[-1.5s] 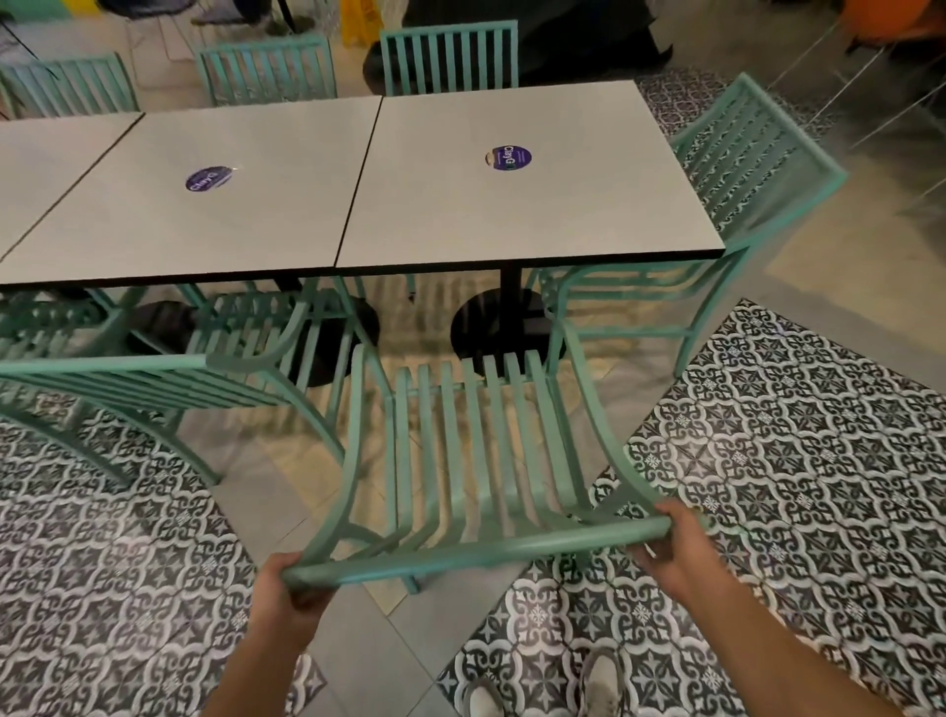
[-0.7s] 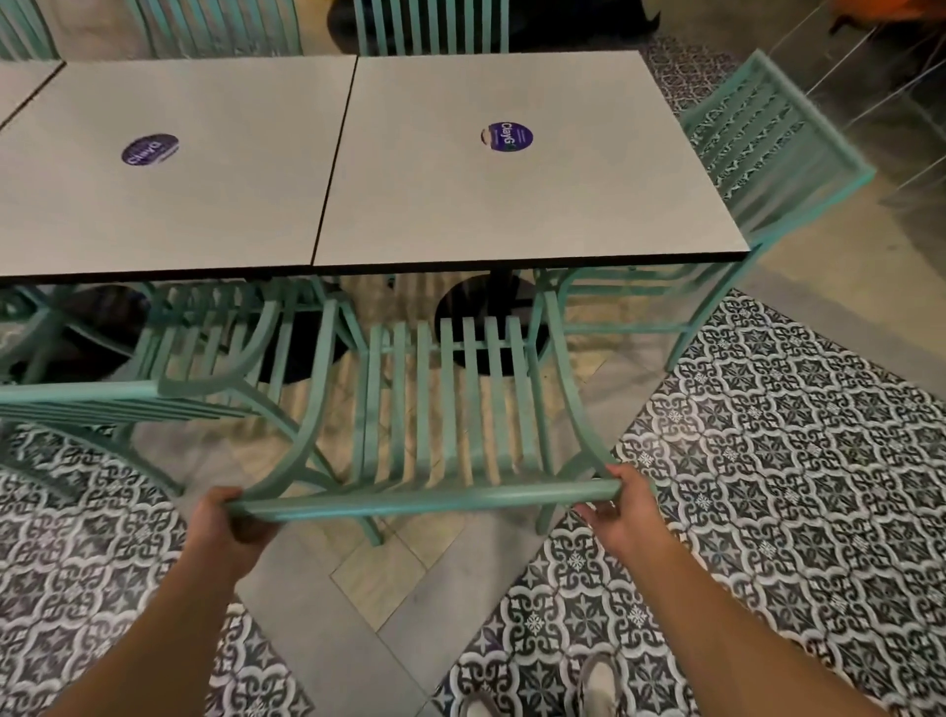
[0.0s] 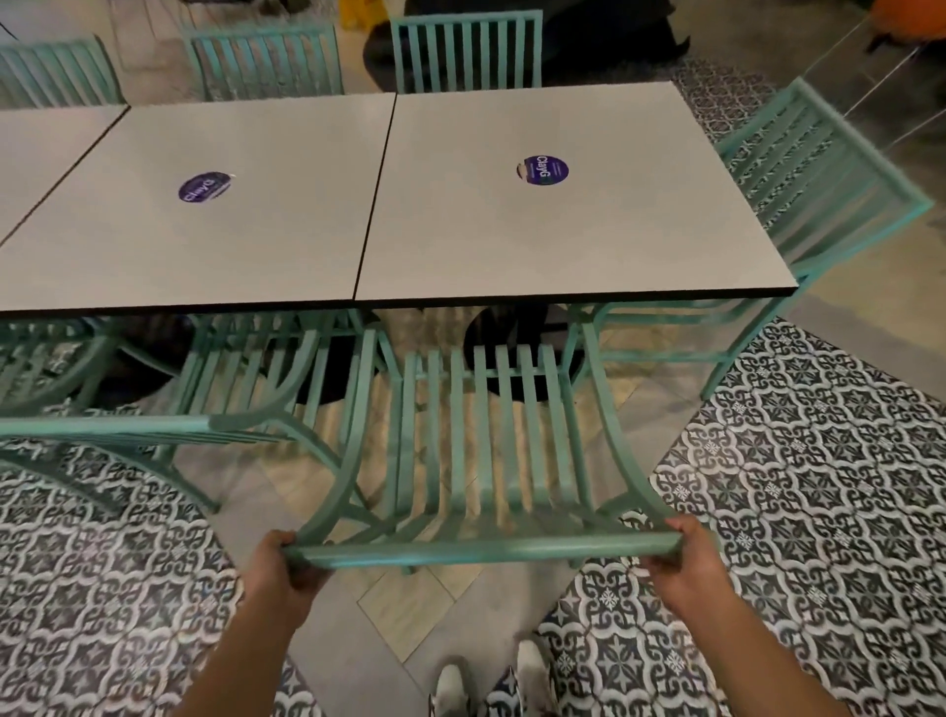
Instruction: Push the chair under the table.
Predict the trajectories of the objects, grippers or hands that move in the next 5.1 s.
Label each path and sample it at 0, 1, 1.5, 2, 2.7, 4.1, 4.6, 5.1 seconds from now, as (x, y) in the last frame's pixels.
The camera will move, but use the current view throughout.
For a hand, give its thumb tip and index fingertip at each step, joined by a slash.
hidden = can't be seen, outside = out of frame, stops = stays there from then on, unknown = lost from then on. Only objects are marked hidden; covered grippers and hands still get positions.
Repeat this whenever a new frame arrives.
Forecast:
green slatted armchair: (480, 458) (465, 457) (466, 453) (484, 454) (656, 379) stops
green slatted armchair: (783, 244) (783, 244) (783, 244) (783, 244) (783, 244) (783, 244) (759, 199) (742, 206)
left hand: (301, 541)/(311, 538) (292, 521)/(302, 521) (291, 526)/(302, 527) (368, 467)/(352, 442) (840, 398)/(811, 372) (885, 154)/(852, 161) (861, 136)/(842, 175) (843, 142)/(851, 167)
right hand: (659, 520)/(650, 516) (643, 517)/(639, 511) (645, 518)/(639, 519) (698, 519)/(713, 522) outside outside/(931, 87) (860, 106)/(822, 106) (852, 115)/(818, 132)

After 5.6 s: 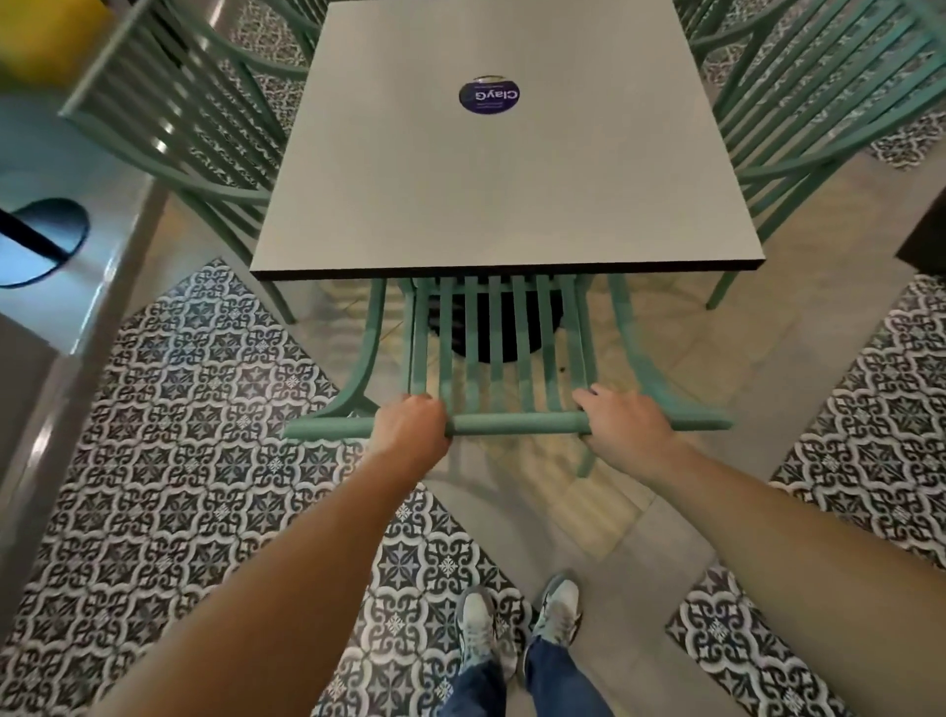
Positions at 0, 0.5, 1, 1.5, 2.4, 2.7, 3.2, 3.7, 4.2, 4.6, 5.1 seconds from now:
green slatted armchair: (500, 370) (499, 393) (499, 454) (514, 490) (507, 485) (511, 509) (507, 512) (497, 510) stops
left hand: (446, 424)/(436, 419) (439, 461)/(440, 462) (444, 562)/(445, 554) (484, 656)/(451, 642) (375, 621)/(387, 615) (371, 654)/(376, 641) (368, 665)/(374, 652) (350, 667)/(355, 647) (354, 669)/(356, 649) (358, 673)/(361, 664) (352, 675)/(355, 668)
right hand: (579, 427)/(579, 405) (580, 477)/(586, 469) (601, 582)/(602, 556) (602, 681)/(621, 592) (672, 609)/(680, 608) (677, 642)/(685, 638) (674, 651)/(682, 644) (658, 654)/(669, 651) (661, 653)/(670, 644) (661, 653)/(671, 644) (655, 659)/(664, 652)

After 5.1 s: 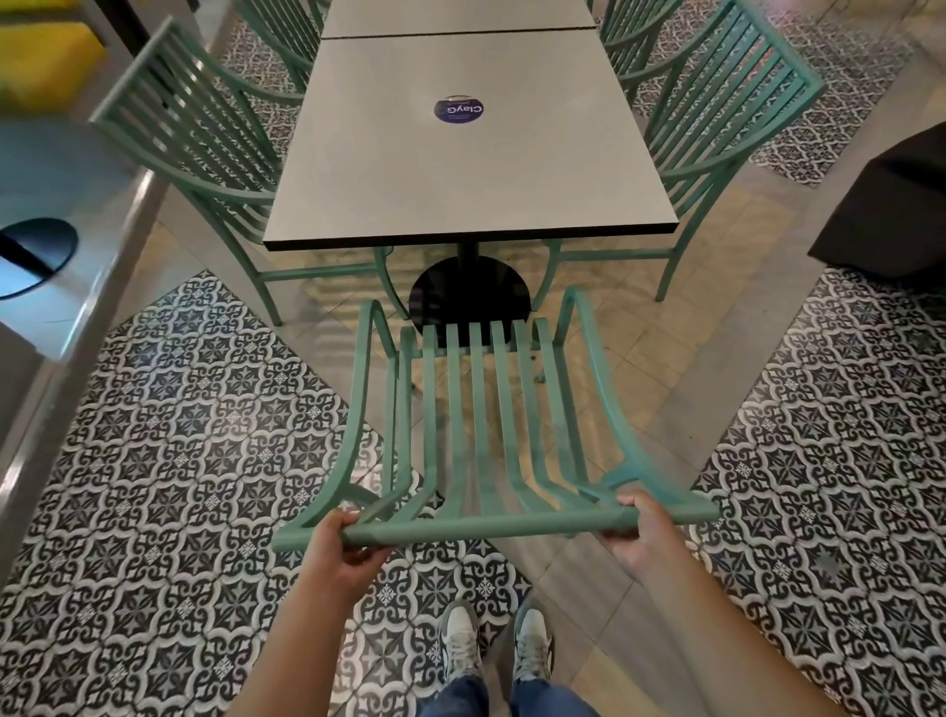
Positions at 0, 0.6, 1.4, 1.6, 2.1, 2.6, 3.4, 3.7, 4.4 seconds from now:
green slatted armchair: (480, 432) (481, 434) (499, 476) stops
green slatted armchair: (717, 130) (717, 130) (717, 130) (717, 130) (717, 130) (717, 130) (717, 130) (717, 130) (709, 77)
left hand: (369, 515)/(371, 514) (307, 505)/(272, 518) (643, 339)/(624, 315) (808, 294)/(779, 273) (916, 185)/(888, 175) (917, 77)/(889, 75) (810, 18)/(787, 19) (784, 34)/(758, 48) (781, 43)/(780, 55)
right hand: (607, 499)/(614, 495) (666, 476)/(669, 496) (749, 369)/(755, 334) (897, 317)/(894, 275) outside outside outside (778, 6)/(752, 3) outside/(747, 29)

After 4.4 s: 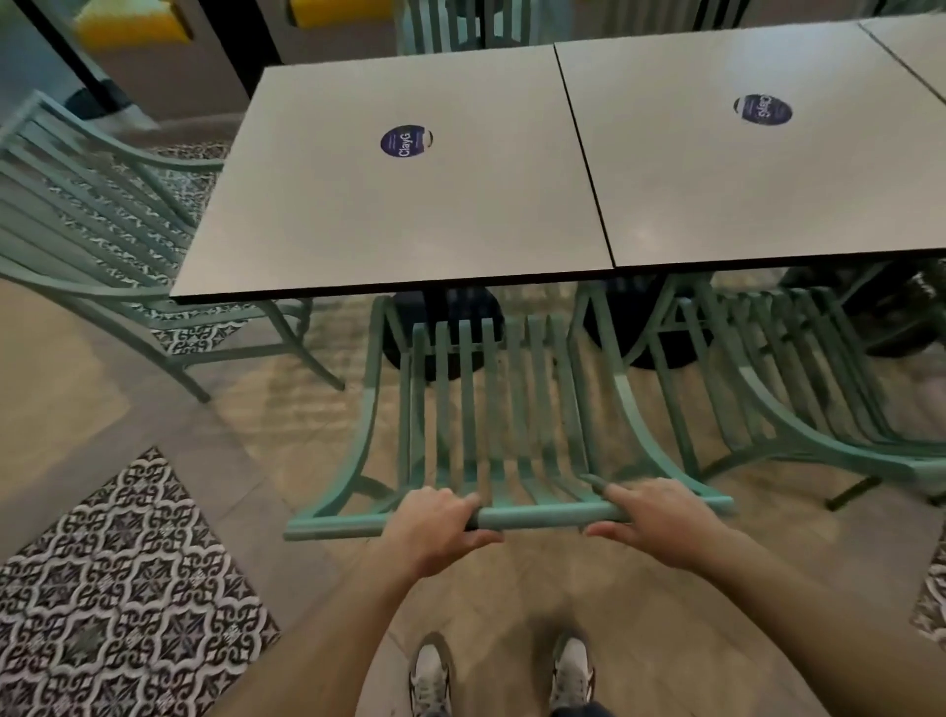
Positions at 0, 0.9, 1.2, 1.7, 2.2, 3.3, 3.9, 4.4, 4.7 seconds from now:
green slatted armchair: (495, 429) (388, 430) (365, 434) (397, 432) (406, 412) (415, 385) (423, 389) (423, 369) (423, 369)
left hand: (501, 530)/(469, 522) (372, 526)/(351, 518) (222, 428)/(223, 428) (210, 498)/(244, 505) (254, 481)/(265, 487) (262, 393)/(270, 403) (262, 394)/(269, 403) (287, 402)/(303, 425) (365, 406)/(387, 429)
right hand: (591, 526)/(599, 499) (448, 516)/(480, 491) (572, 400)/(615, 409) (544, 467)/(540, 475) (533, 458)/(535, 461) (511, 378)/(512, 379) (509, 379)/(512, 379) (508, 406)/(511, 417) (581, 460)/(575, 473)

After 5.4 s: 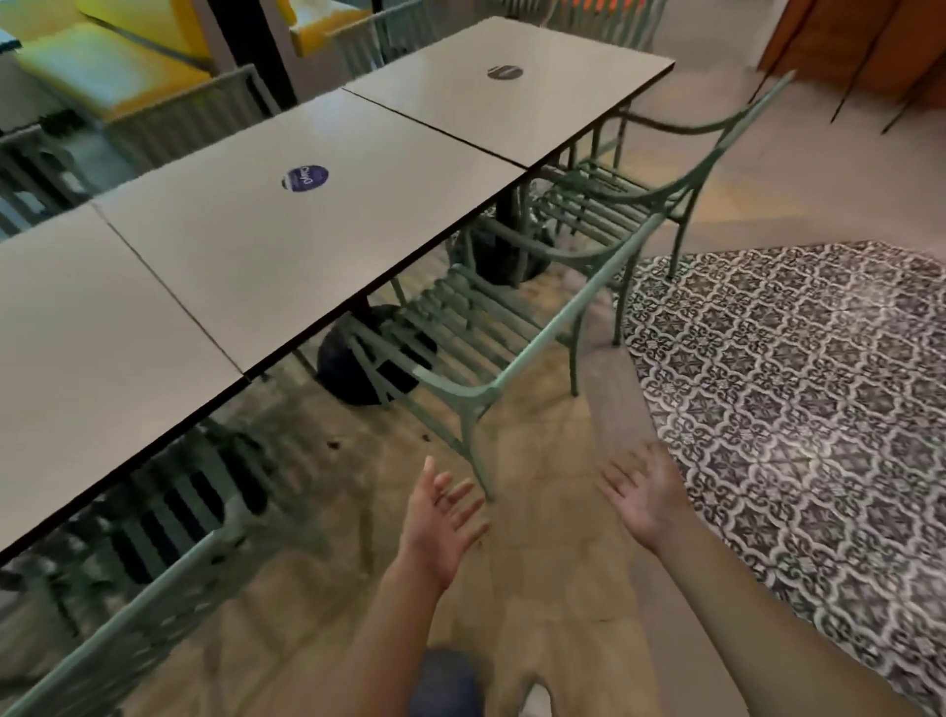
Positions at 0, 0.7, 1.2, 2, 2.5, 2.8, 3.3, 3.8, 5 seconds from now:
green slatted armchair: (480, 333) (480, 333) (492, 337) (490, 332) (510, 293) (506, 300) (491, 293) (472, 287) (463, 296)
left hand: (437, 460)/(461, 473) (516, 341)/(539, 356) (518, 347)/(522, 344) (495, 393)/(492, 401) (485, 369)/(436, 395) (547, 360)/(504, 377) (520, 347)/(491, 374) (485, 327)/(457, 353) (473, 331)/(449, 351)
right hand: (642, 434)/(627, 444) (624, 268)/(614, 286) (621, 242)/(625, 238) (601, 274)/(607, 269) (590, 262)/(582, 221) (603, 295)/(570, 294) (580, 277)/(573, 284) (549, 267)/(552, 268) (538, 260)/(538, 266)

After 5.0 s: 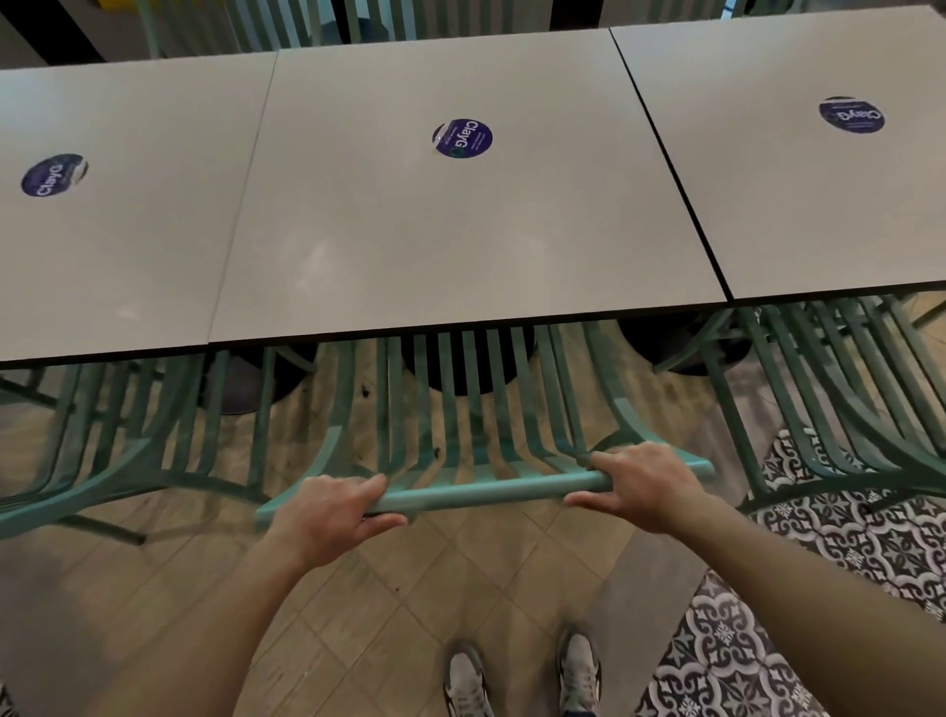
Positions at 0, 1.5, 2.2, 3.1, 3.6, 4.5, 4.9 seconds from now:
green slatted armchair: (476, 426) (692, 402) stops
green slatted armchair: (854, 402) (854, 402) (854, 402) (834, 418) (810, 413) (801, 398) (801, 394)
left hand: (406, 513)/(372, 504) outside outside outside outside outside outside/(935, 431)
right hand: (568, 494)/(590, 474) outside outside outside outside outside outside

